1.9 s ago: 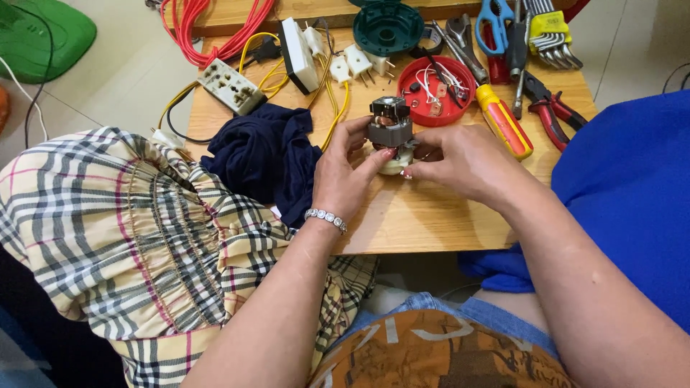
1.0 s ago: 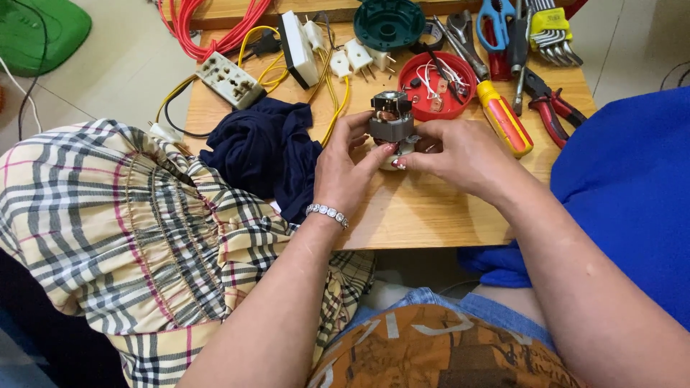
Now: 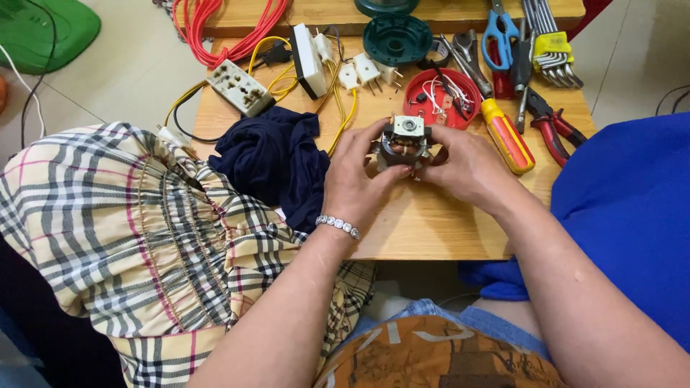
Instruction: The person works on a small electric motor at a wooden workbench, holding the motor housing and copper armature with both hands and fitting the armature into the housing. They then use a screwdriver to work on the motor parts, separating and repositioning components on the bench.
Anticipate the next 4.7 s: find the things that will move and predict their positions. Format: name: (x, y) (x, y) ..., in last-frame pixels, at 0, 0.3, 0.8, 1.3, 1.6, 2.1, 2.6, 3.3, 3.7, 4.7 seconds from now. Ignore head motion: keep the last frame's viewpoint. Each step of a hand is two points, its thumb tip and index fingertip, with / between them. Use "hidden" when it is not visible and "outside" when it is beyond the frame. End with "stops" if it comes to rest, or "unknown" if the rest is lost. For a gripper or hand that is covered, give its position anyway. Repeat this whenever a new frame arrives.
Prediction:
grey metal motor housing: (405, 140) (404, 139) (417, 134) (416, 131) (415, 133) (414, 130) (421, 119) (417, 122) (416, 122) (414, 133)
left hand: (411, 174)/(386, 119) (413, 173)/(383, 117) (415, 171)/(396, 130) stops
right hand: (419, 180)/(415, 146) (430, 180)/(422, 149) (405, 172)/(410, 110) (402, 167)/(411, 112) (402, 168)/(409, 114) (403, 163)/(408, 108) (419, 141)/(426, 97) (416, 150)/(422, 100) (415, 150)/(420, 100) (403, 169)/(404, 109)

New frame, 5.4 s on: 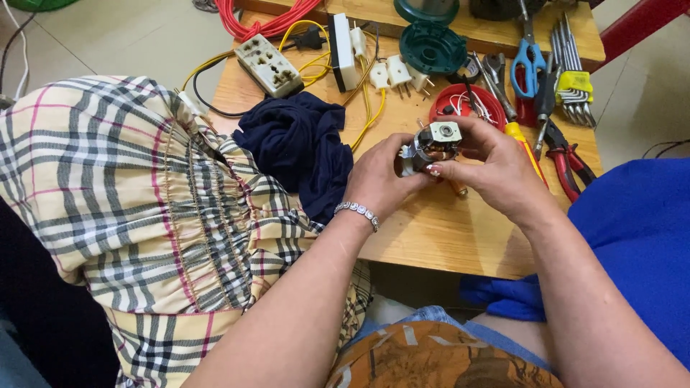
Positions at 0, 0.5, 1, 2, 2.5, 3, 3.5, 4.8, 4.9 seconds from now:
grey metal motor housing: (439, 142) (440, 143) (440, 142) (449, 133) (471, 114) (483, 110) (477, 109) stops
copper armature with cream plastic base: (413, 157) (414, 161) (414, 160) (422, 160) (442, 136) (453, 127) (447, 130) (436, 136) (436, 135)
left hand: (430, 184)/(416, 143) (429, 184)/(418, 141) (430, 181)/(415, 122) (441, 181)/(422, 123) (470, 156)/(431, 117) (474, 161)/(436, 98) (466, 165)/(432, 106) (448, 168)/(424, 116) (447, 168)/(423, 113)
right hand: (426, 175)/(438, 118) (426, 180)/(438, 114) (428, 178)/(440, 116) (435, 156)/(448, 126) (482, 117)/(476, 121) (500, 105)/(470, 116) (497, 113)/(473, 122) (472, 121)/(466, 117) (473, 119)/(467, 116)

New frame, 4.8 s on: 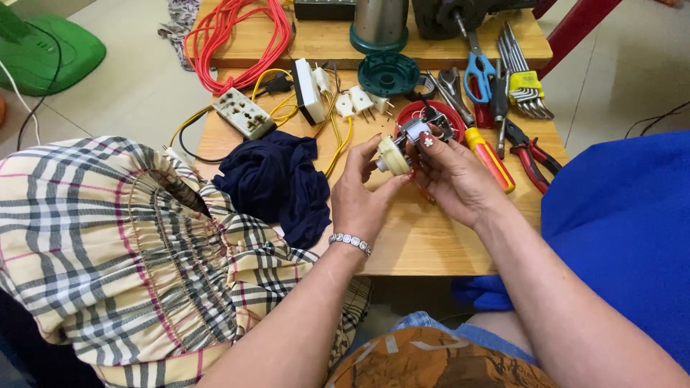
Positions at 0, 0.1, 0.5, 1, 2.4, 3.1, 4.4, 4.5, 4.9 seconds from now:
grey metal motor housing: (425, 129) (422, 128) (416, 124) (415, 134) (425, 124) (431, 143) (405, 166) (397, 162) (397, 162)
copper armature with cream plastic base: (395, 154) (394, 154) (395, 151) (395, 165) (394, 168) (367, 151) (360, 143) (363, 145) (354, 147)
small orange screwdriver: (423, 189) (423, 189) (423, 189) (423, 189) (423, 189) (423, 189) hidden hidden (437, 167)
left hand: (411, 182)/(380, 138) (410, 182)/(379, 136) (409, 178)/(379, 131) (414, 186)/(378, 134) (410, 191)/(382, 153) (390, 173)/(354, 153) (388, 163)/(352, 141) (391, 162)/(354, 136) (377, 161)/(336, 134)
right hand: (421, 136)/(420, 133) (422, 135)/(420, 132) (431, 137)/(426, 134) (410, 148)/(416, 137) (420, 136)/(428, 126) (416, 165)/(443, 132) (401, 169)/(423, 129) (408, 155)/(424, 126) (449, 154)/(449, 147)

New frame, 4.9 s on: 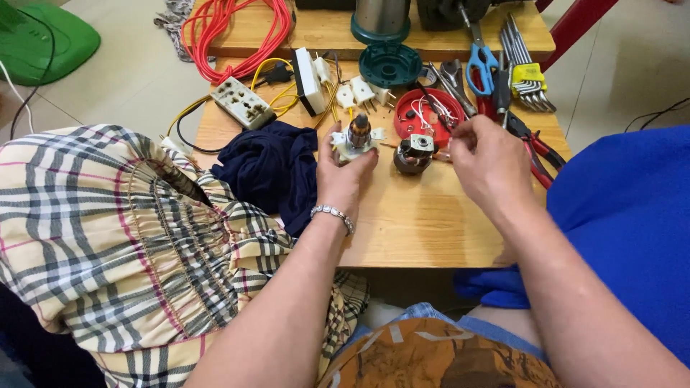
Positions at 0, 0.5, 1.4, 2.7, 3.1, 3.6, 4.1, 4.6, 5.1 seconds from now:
copper armature with cream plastic base: (357, 137) (371, 145) (354, 132) (350, 130) (354, 135) (358, 136) stops
small orange screwdriver: (441, 157) (441, 155) (436, 162) (417, 165) (407, 166) (406, 163) (411, 164) (401, 170) (398, 167)
left hand: (380, 151)/(338, 124) (381, 157)/(360, 124) (345, 140)/(332, 132) (344, 136)/(324, 121) (345, 138)/(332, 127) (350, 136)/(334, 124) (349, 138)/(335, 126) (353, 140)/(338, 126) (355, 144)/(340, 130)
right hand: (453, 144)/(454, 137) (437, 181)/(445, 171) (448, 171)/(449, 169) (431, 171)/(437, 173) (420, 169)/(426, 176) (418, 167)/(425, 176) (419, 174)/(421, 169) (407, 168)/(409, 185) (408, 169)/(404, 179)

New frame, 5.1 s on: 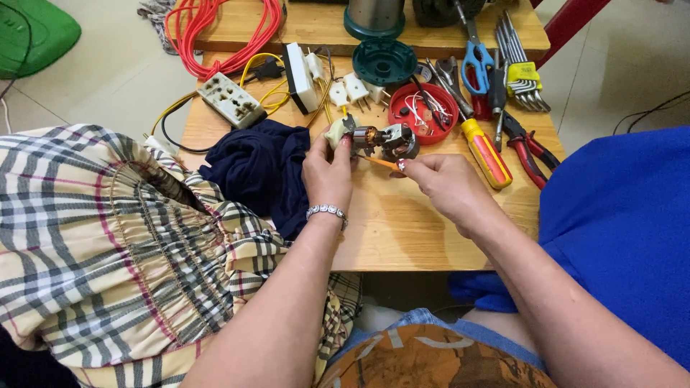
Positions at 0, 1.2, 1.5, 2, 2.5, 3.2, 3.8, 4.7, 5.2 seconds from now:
copper armature with cream plastic base: (355, 136) (352, 133) (354, 133) (354, 134) (350, 132) (361, 139) (361, 140) (371, 145) (370, 143)
small orange screwdriver: (392, 165) (392, 164) (391, 167) (391, 165) (389, 160) (400, 141) (400, 142) (405, 147) (405, 146)
left hand: (347, 140)/(332, 126) (345, 137)/(334, 130) (346, 137)/(333, 127) (345, 136)/(332, 128) (342, 134)/(330, 124) (355, 143)/(344, 120) (355, 144)/(345, 121) (361, 149)/(351, 124) (360, 148)/(352, 123)
right hand: (402, 166)/(398, 176) (401, 171)/(395, 156) (404, 171)/(396, 178) (406, 173)/(398, 162) (411, 167)/(400, 153) (417, 154)/(410, 142) stops

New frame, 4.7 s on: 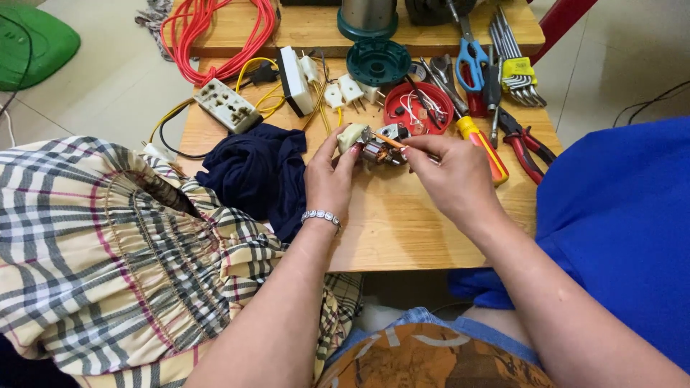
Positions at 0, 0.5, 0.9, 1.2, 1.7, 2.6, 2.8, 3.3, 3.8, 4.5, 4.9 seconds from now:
copper armature with cream plastic base: (367, 145) (366, 144) (364, 144) (364, 144) (364, 144) (364, 143) (365, 142) (364, 141) (337, 130) (344, 132) (350, 134)
small orange screwdriver: (400, 147) (400, 146) (402, 147) (405, 143) (407, 146) (399, 144) (401, 144) (403, 145) (392, 160) (382, 165) (387, 166)
left hand: (357, 150)/(347, 125) (355, 149)/(347, 124) (354, 150)/(344, 125) (356, 149)/(346, 122) (354, 150)/(344, 123) (354, 147)/(344, 120) (354, 147)/(343, 120) (354, 146)/(343, 121) (325, 136)/(319, 131) (336, 136)/(326, 127) (343, 138)/(331, 123)
right hand: (411, 155)/(402, 144) (414, 152)/(405, 144) (407, 157)/(399, 140) (412, 157)/(405, 136) (411, 158)/(407, 134) (413, 151)/(410, 138) (415, 152)/(412, 141) (408, 156)/(405, 135) (401, 169)/(396, 157) (388, 173)/(385, 165) (394, 175)/(390, 164)

